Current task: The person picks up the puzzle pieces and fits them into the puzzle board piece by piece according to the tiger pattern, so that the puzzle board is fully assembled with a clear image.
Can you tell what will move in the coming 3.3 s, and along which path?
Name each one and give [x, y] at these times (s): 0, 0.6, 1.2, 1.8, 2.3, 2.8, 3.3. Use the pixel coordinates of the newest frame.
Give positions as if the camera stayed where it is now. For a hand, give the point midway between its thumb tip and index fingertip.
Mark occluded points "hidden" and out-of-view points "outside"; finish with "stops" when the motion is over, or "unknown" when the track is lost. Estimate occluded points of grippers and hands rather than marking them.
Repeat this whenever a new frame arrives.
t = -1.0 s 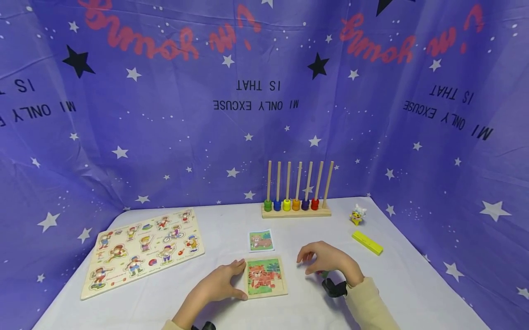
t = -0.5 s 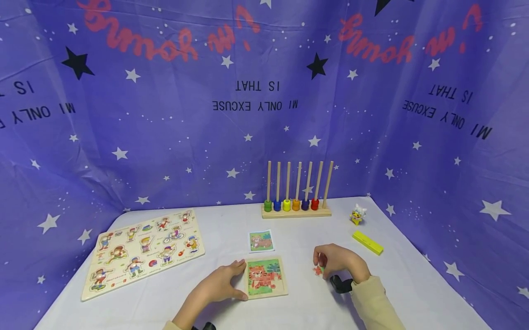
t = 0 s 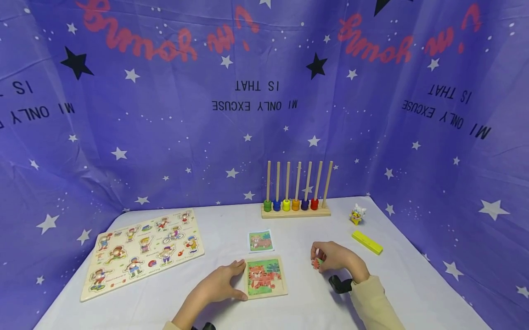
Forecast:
red and green jigsaw piece: [317, 263] [303, 262] [287, 270] [277, 280] [276, 282] [276, 284] hidden
right hand: [316, 268] [298, 263] [283, 270] [275, 282] stops

